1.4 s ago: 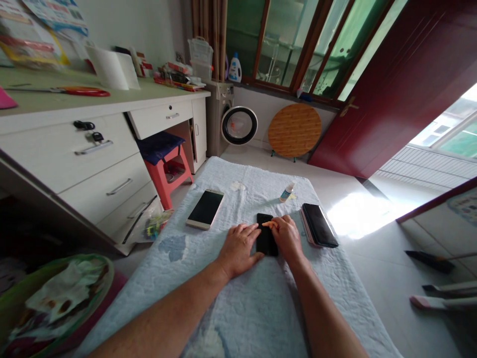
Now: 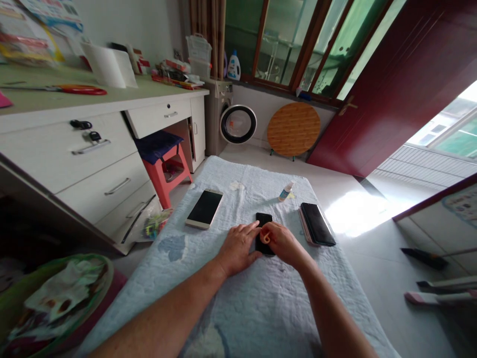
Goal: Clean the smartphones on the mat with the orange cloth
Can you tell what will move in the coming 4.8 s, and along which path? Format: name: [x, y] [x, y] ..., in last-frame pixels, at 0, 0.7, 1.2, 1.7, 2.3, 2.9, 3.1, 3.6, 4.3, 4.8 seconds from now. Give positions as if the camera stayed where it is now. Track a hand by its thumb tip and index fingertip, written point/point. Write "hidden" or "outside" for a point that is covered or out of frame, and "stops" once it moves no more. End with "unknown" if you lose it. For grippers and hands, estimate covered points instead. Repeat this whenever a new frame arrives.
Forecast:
orange cleaning cloth: [265, 238] [272, 223] [275, 239] [277, 261] [261, 256] [268, 257] [277, 258] [263, 257] [274, 255] [265, 248]
left hand: [260, 254]/[262, 231] [261, 254]/[264, 234] [262, 254]/[264, 234] [260, 246]/[263, 234] [257, 245]/[263, 234] [257, 245]/[263, 234] [257, 245]/[263, 234] [257, 244]/[263, 234] [256, 244]/[263, 234] [259, 249]/[263, 231]
right hand: [271, 239]/[263, 238] [275, 224]/[271, 228] [278, 241]/[275, 244] [283, 264]/[273, 265] [268, 256]/[262, 258] [275, 259]/[269, 259] [283, 260]/[277, 259] [270, 256]/[266, 259] [279, 256]/[275, 258] [269, 250]/[264, 252]

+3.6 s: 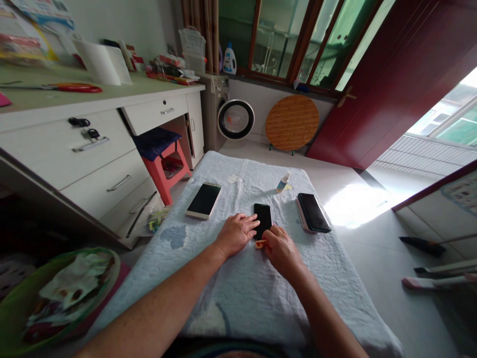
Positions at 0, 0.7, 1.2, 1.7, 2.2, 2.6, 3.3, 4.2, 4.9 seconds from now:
orange cleaning cloth: [260, 244] [271, 242] [262, 236] [263, 205] [250, 209] [258, 200] [269, 239] [266, 207] [262, 203]
left hand: [255, 232]/[261, 223] [254, 232]/[261, 223] [257, 236]/[260, 220] [261, 241]/[261, 223] stops
right hand: [268, 243]/[263, 245] [276, 242]/[272, 244] [266, 237]/[261, 239] [265, 205]/[264, 211] [254, 207]/[249, 210] [260, 200]/[258, 205] [271, 239]/[265, 242] [268, 208]/[264, 210] [264, 203]/[261, 206]

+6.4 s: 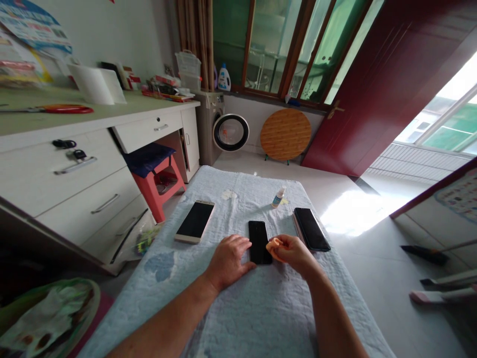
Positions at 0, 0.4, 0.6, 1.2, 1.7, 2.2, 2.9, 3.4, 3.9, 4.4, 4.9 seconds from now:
orange cleaning cloth: hidden [274, 248] [274, 247] [264, 244] [262, 245] [256, 244] [253, 257] [254, 231] [243, 219] [257, 219] [262, 235]
silver iPhone with black screen: [259, 242] [259, 242] [259, 242] [251, 237] [245, 235] [250, 239] stops
left hand: [255, 266]/[254, 247] [254, 266]/[254, 245] [254, 266]/[254, 245] [260, 261]/[254, 241] [242, 248]/[241, 228] [252, 261]/[245, 236] [255, 263]/[249, 237] stops

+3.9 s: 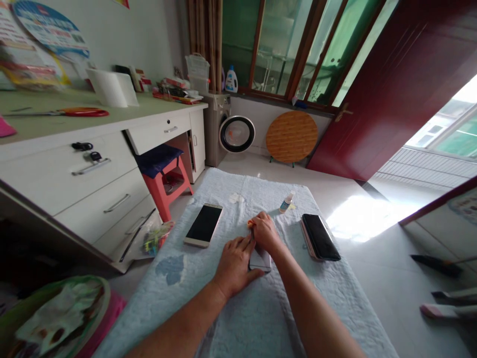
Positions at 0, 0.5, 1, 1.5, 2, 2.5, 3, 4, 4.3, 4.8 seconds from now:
orange cleaning cloth: [251, 224] [265, 224] [270, 241] [272, 267] [266, 263] [260, 233] [255, 229] [249, 258] [249, 232] [254, 222]
silver iPhone with black screen: [259, 251] [259, 246] [260, 248] [260, 247] [259, 247] [259, 248] [258, 249] [259, 236] [258, 251] [260, 249]
left hand: [267, 273]/[258, 242] [265, 273]/[257, 243] [264, 273]/[257, 243] [263, 270]/[257, 242] [264, 272]/[256, 240] [263, 273]/[258, 245] [265, 273]/[258, 246] [255, 264]/[246, 226] [258, 269]/[248, 229] [261, 270]/[257, 245]
right hand: [254, 224]/[251, 228] [267, 225]/[266, 230] [273, 243]/[272, 252] [276, 269]/[272, 276] [273, 264]/[263, 264] [264, 232]/[258, 235] [260, 230]/[253, 232] [249, 256]/[248, 260] [248, 229]/[247, 234] [258, 223]/[255, 227]

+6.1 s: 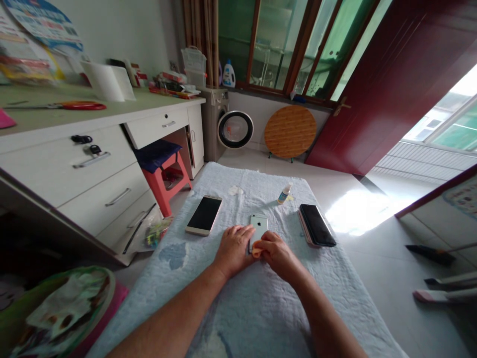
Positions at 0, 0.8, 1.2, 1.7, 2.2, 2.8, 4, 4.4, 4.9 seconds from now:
orange cleaning cloth: [257, 252] [267, 252] [251, 252] [268, 258] [260, 257] [249, 255] [267, 232] [264, 214] [250, 213]
left hand: [261, 254]/[256, 230] [250, 251]/[258, 237] [250, 249]/[258, 238] [248, 248]/[257, 237] [248, 249]/[257, 237] [249, 247]/[257, 238] [253, 257]/[257, 237] stops
right hand: [262, 251]/[254, 255] [274, 251]/[264, 253] [254, 250]/[249, 256] [271, 258]/[265, 257] [264, 256]/[261, 254] [252, 254]/[250, 252] [272, 234]/[267, 235] [267, 215]/[263, 216] [253, 213]/[248, 214]

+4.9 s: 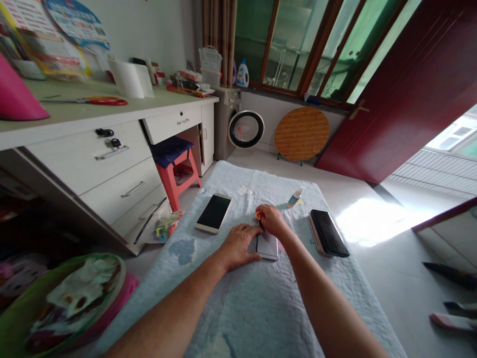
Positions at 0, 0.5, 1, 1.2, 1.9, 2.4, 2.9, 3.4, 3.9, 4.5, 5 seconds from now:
orange cleaning cloth: [259, 215] [256, 242] [267, 235] [275, 232] [263, 254] [270, 239] [267, 234] [269, 227] [267, 233] stops
silver iPhone with black screen: [267, 241] [268, 226] [266, 237] [268, 238] [268, 230] [267, 238] [267, 238] [267, 238] [266, 238] stops
left hand: [265, 261]/[264, 234] [260, 259]/[253, 213] [262, 260]/[263, 231] stops
right hand: [263, 215]/[257, 216] [258, 242]/[254, 246] [272, 234]/[264, 236] [279, 232]/[272, 232] [268, 251]/[260, 255] [275, 240]/[266, 241] [272, 234]/[264, 236] [273, 228]/[265, 227] [271, 232]/[262, 233] stops

